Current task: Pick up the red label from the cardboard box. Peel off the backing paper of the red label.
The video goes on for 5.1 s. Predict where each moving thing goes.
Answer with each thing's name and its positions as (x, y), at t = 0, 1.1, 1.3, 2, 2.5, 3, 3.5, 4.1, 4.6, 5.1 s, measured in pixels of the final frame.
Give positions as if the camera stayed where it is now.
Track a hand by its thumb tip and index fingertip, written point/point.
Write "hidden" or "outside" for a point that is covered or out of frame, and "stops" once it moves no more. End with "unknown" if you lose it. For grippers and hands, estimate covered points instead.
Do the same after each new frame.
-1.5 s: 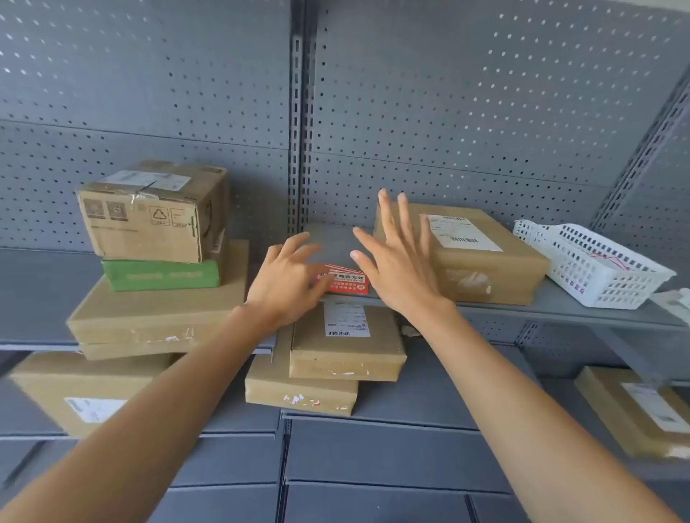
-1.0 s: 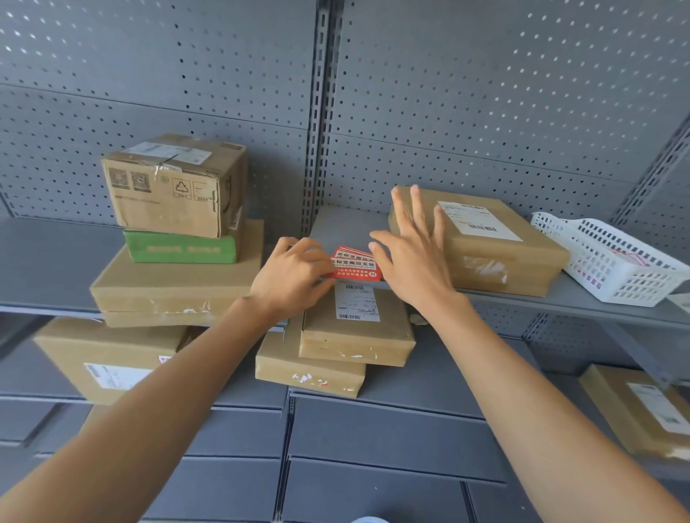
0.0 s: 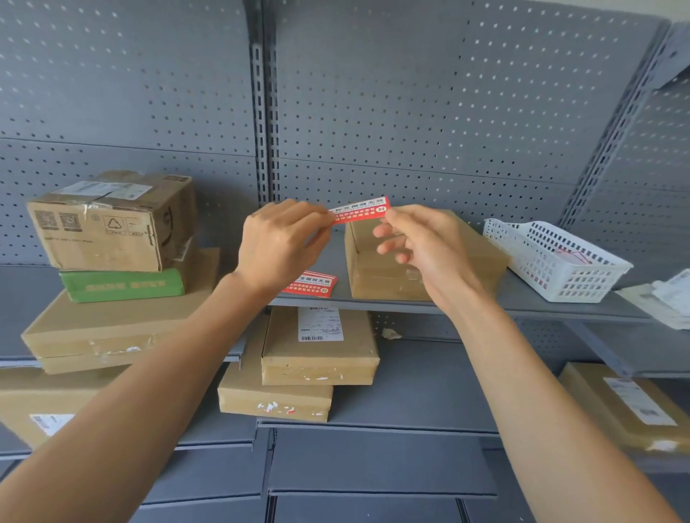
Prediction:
red and white seal label: (357, 210) (462, 195) (460, 198) (481, 210) (480, 215) (463, 215) (428, 189) (391, 207) (408, 213) (430, 216)
white backing paper with red edge: hidden hidden hidden hidden hidden (472, 212) (476, 206) (532, 203) (617, 199) (584, 249)
left hand: (328, 214)/(324, 215) (446, 192)/(449, 203) (445, 193)/(444, 203) (487, 210)/(497, 215) (483, 215)/(495, 219) (456, 210)/(464, 221) (393, 192)/(405, 199) (364, 185)/(379, 190) (390, 192)/(399, 198) (417, 192)/(427, 197)
right hand: (389, 214)/(380, 224) (506, 218)/(496, 222) (502, 221)/(494, 225) (496, 212)/(487, 222) (496, 218)/(491, 226) (495, 226)/(495, 234) (511, 237)/(512, 239) (571, 233)/(565, 233) (650, 222)/(641, 221) (613, 248)/(611, 255)

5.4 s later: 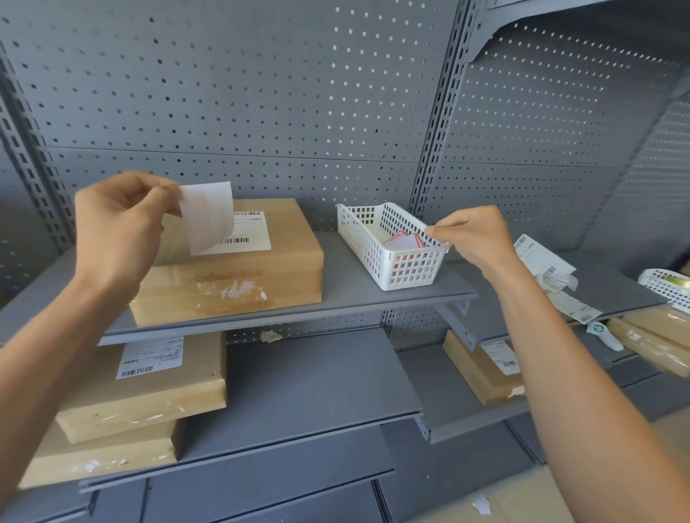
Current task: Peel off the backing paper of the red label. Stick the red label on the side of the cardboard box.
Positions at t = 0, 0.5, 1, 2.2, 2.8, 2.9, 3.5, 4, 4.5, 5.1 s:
red and white seal label: (207, 216) (201, 216) (155, 220) (180, 223) (222, 293) (223, 297) (225, 295) (227, 293) (229, 291) (231, 284)
left hand: (171, 186)/(184, 194) (163, 191)/(177, 200) (152, 189)/(161, 200) (122, 212)/(119, 223) (180, 288)/(183, 298) (181, 290)/(185, 300) (182, 287)/(187, 301) (182, 283)/(186, 299) (186, 279)/(189, 293) (186, 279)/(190, 294)
right hand: (429, 231)/(432, 231) (295, 290)/(286, 292) (203, 172)/(203, 206) (231, 206)/(226, 217) (261, 277)/(260, 284) (261, 282)/(260, 288) (258, 281)/(260, 287) (256, 276)/(261, 288) (258, 276)/(264, 288) (251, 269)/(272, 285)

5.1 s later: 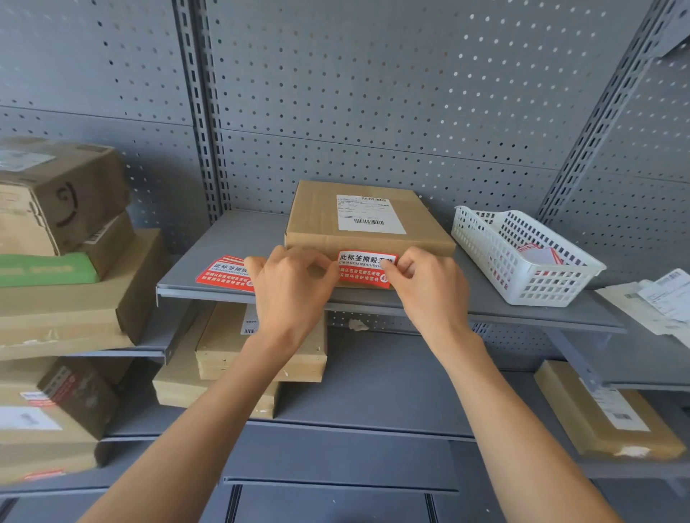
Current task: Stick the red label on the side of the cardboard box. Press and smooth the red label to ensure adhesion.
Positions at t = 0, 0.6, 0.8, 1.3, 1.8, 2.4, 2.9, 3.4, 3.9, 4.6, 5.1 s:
red and white seal label: (365, 270) (362, 267) (359, 266) (369, 218) (371, 215) (373, 199) (368, 197) (366, 201) (372, 204) (371, 208) (375, 210)
flat cardboard box with white shipping label: (369, 232) (369, 232) (367, 227) (379, 208) (379, 208) (381, 196) (374, 193) (372, 199) (378, 201) (378, 204) (379, 206)
left hand: (330, 258)/(331, 273) (345, 247)/(326, 223) (352, 251)/(337, 226) (358, 184)/(339, 160) (337, 179)/(339, 155) (370, 190)/(333, 134) (342, 193)/(331, 146) (355, 208)/(332, 148) (349, 212)/(347, 166) (347, 197)/(333, 148) (351, 191)/(332, 154)
right hand: (385, 259)/(401, 277) (405, 251)/(434, 228) (387, 251)/(413, 226) (386, 193)/(423, 178) (410, 190)/(424, 170) (390, 185)/(434, 144) (408, 192)/(420, 144) (372, 212)/(416, 148) (375, 210)/(423, 151) (400, 199)/(427, 154) (392, 197)/(417, 166)

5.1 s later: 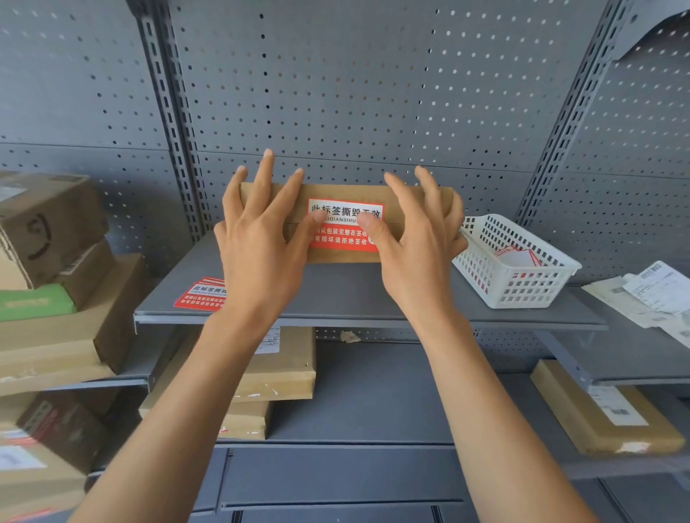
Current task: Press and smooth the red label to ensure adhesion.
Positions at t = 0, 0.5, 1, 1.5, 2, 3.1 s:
red and white seal label: (345, 225) (343, 232) (335, 235) (335, 233) (344, 228) (332, 281)
flat cardboard box with white shipping label: (346, 222) (345, 229) (339, 231) (339, 229) (346, 225) (336, 249)
left hand: (319, 208)/(299, 173) (304, 203)/(295, 186) (303, 200)/(291, 193) (284, 199)/(290, 189) (313, 235)/(306, 185) (299, 292)/(291, 233)
right hand: (361, 211)/(385, 179) (383, 202)/(400, 179) (348, 206)/(374, 196) (387, 203)/(381, 188) (372, 233)/(386, 183) (389, 292)/(376, 248)

